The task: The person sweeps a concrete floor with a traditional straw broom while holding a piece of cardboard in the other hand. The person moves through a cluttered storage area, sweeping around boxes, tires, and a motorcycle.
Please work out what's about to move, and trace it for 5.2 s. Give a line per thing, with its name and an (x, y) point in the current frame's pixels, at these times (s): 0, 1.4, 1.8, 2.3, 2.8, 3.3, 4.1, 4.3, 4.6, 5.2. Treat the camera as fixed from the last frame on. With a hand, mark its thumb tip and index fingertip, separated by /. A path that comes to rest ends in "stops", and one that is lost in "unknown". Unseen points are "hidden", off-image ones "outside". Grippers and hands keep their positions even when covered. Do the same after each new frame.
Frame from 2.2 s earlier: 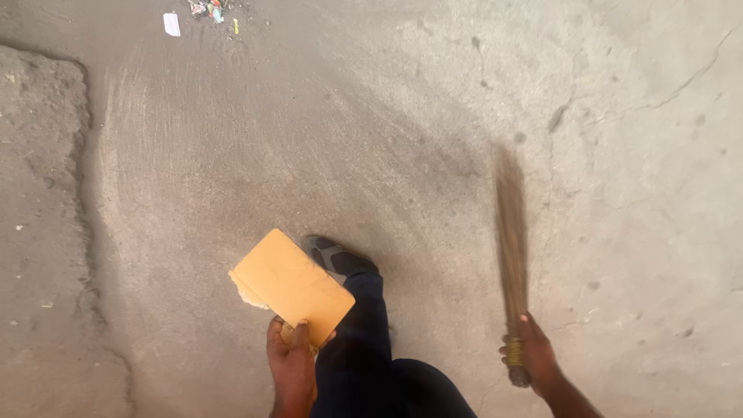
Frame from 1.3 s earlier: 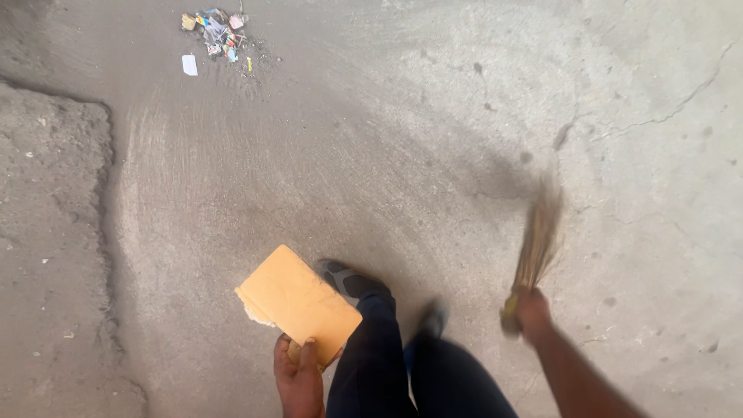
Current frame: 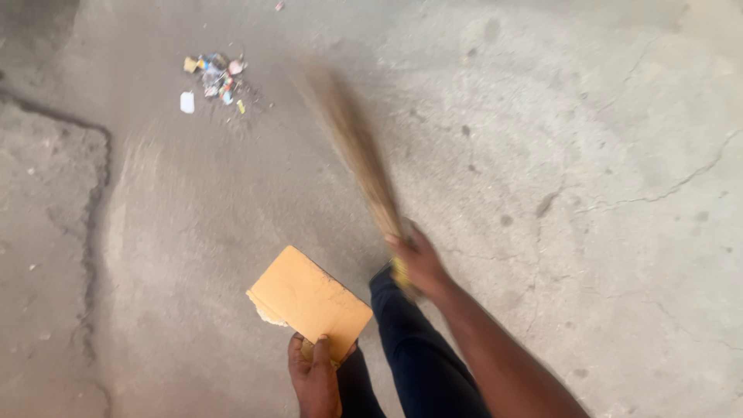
straw hand broom: (366, 172) (530, 101) (435, 77) (380, 25) (477, 61) (419, 107) (492, 159) (591, 192) (452, 136) (556, 182)
orange cardboard piece: (310, 303) (337, 190) (318, 151) (301, 182) (298, 163) (320, 144) (373, 170) (359, 170) (359, 158) (427, 165)
left hand: (324, 335)/(316, 323) (346, 218)/(336, 209) (327, 179)/(317, 171) (316, 206)/(306, 202) (312, 186)/(303, 182) (333, 173)/(326, 167) (384, 206)/(376, 194) (370, 205)/(364, 195) (366, 191)/(360, 183) (438, 210)/(427, 193)
right hand: (394, 240)/(408, 223) (501, 128)/(499, 133) (455, 137)/(460, 139) (376, 80)/(378, 85) (465, 113)/(469, 115) (449, 175)/(448, 177) (508, 230)/(506, 228) (568, 229)/(566, 229) (459, 182)/(455, 183) (567, 235)/(549, 228)

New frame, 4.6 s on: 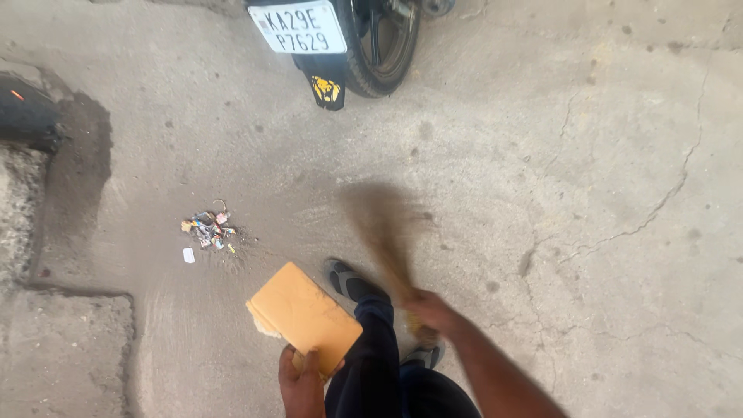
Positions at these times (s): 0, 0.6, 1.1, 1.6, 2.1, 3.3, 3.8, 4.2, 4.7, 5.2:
straw hand broom: (392, 258) (460, 313) (298, 289) (172, 242) (65, 97) outside outside outside outside outside
orange cardboard piece: (304, 317) (339, 337) (215, 348) (82, 328) outside outside outside outside outside outside
left hand: (313, 347)/(310, 336) (353, 375)/(347, 356) (236, 383)/(234, 362) (111, 365)/(115, 342) outside outside outside outside outside outside
right hand: (404, 301)/(407, 295) (476, 363)/(471, 348) (331, 329)/(337, 317) (205, 272)/(216, 265) (93, 121)/(116, 134) outside outside outside outside outside

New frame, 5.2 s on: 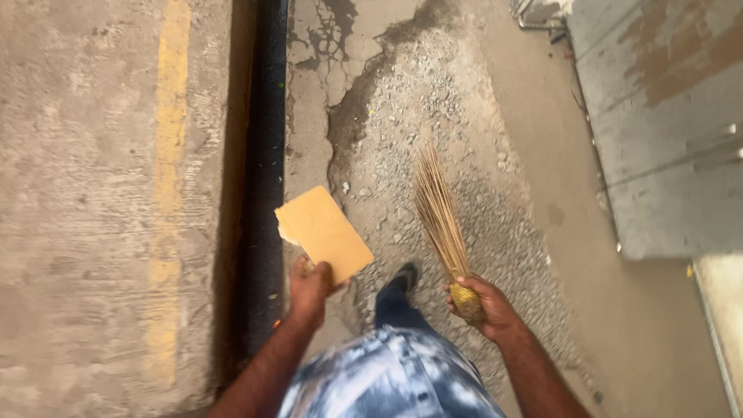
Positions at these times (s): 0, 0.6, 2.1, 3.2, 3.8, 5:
straw hand broom: (447, 236) (451, 53) outside outside outside outside
orange cardboard piece: (324, 236) (368, 101) outside outside outside outside
left hand: (327, 265)/(318, 252) (377, 119)/(369, 118) outside outside outside outside
right hand: (460, 277)/(450, 274) (473, 93)/(464, 97) outside outside outside outside

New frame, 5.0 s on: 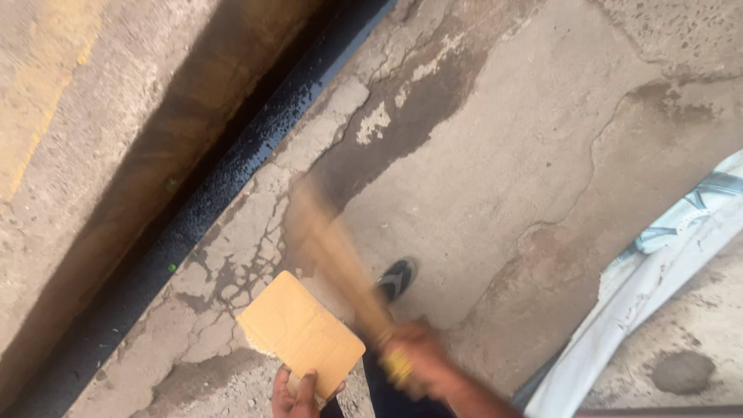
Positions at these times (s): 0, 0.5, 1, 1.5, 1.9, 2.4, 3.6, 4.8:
straw hand broom: (352, 279) (530, 120) (480, 190) (514, 197) (496, 301) (495, 156) (569, 336) (584, 311)
orange cardboard piece: (301, 333) (308, 327) (313, 298) (343, 239) (346, 182) (327, 149) (409, 218) (541, 185)
left hand: (310, 372)/(305, 355) (317, 362)/(309, 347) (321, 336)/(313, 320) (339, 273)/(335, 259) (332, 209)/(332, 198) (310, 175)/(313, 164) (396, 241)/(395, 225) (516, 226)/(534, 195)
right hand: (391, 341)/(388, 333) (519, 175)/(510, 178) (498, 215)/(491, 216) (537, 228)/(530, 227) (452, 311)/(445, 309) (426, 178)/(443, 179) (541, 315)/(542, 321) (537, 299)/(552, 311)

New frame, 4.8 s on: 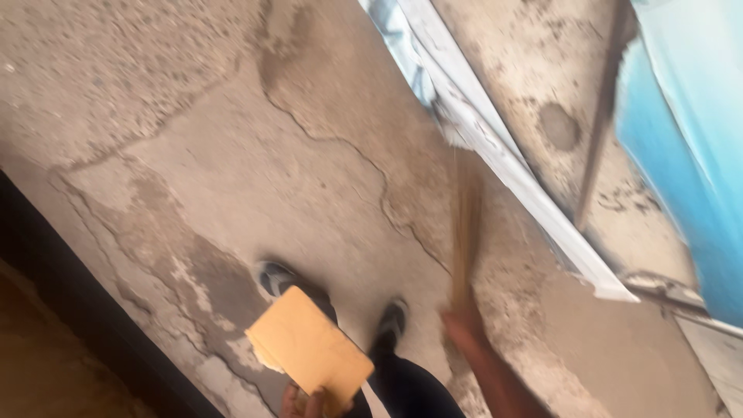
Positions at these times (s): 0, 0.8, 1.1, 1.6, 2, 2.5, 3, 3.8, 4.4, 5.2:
straw hand broom: (464, 250) (337, 149) (223, 155) (233, 157) (209, 170) (134, 115) (89, 90) (56, 94) outside outside
orange cardboard piece: (309, 346) (205, 317) (188, 282) (177, 293) (199, 308) (216, 311) (270, 378) (239, 366) (108, 308) (74, 295)
left hand: (341, 388)/(314, 370) (214, 346)/(190, 330) (197, 311)/(197, 301) (195, 306)/(194, 303) (227, 310)/(224, 311) (245, 307)/(241, 314) (296, 363)/(293, 379) (264, 350)/(261, 362) (136, 308)/(138, 314) (96, 292)/(100, 297)
right hand: (438, 305)/(457, 282) (322, 222)/(345, 190) (230, 206)/(244, 178) (270, 164)/(274, 156) (273, 165)/(267, 157) (220, 126)/(220, 113) (134, 96)/(151, 99) (106, 91)/(119, 98) (30, 47)/(47, 58) outside

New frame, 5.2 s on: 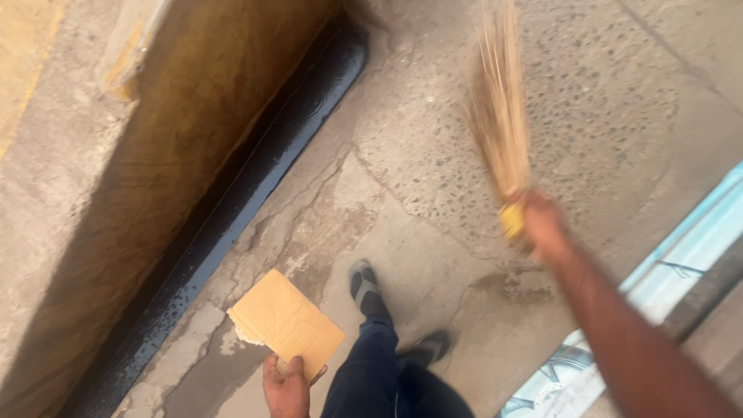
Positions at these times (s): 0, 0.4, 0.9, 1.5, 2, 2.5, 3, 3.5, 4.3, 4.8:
straw hand broom: (504, 134) (457, 232) (503, 284) (550, 249) outside (645, 215) (555, 282) (568, 239) (514, 135) (589, 287)
orange cardboard piece: (286, 322) (329, 304) (424, 298) (455, 283) (470, 258) (421, 212) (435, 204) (401, 216) (372, 214) (409, 201)
left hand: (299, 356)/(291, 343) (345, 341)/(336, 326) (442, 333)/(427, 318) (475, 317)/(461, 302) (482, 296)/(472, 280) (419, 249)/(412, 233) (428, 237)/(423, 221) (394, 248)/(390, 234) (368, 246)/(361, 229) (405, 236)/(399, 220)
right hand: (514, 193)/(505, 201) (501, 253)/(493, 260) (562, 311)/(555, 303) (626, 321)/(609, 296) (733, 217)/(730, 214) (514, 309)/(504, 303) (486, 328)/(514, 324) (528, 253)/(531, 251) (477, 155)/(480, 154) (563, 277)/(558, 278)

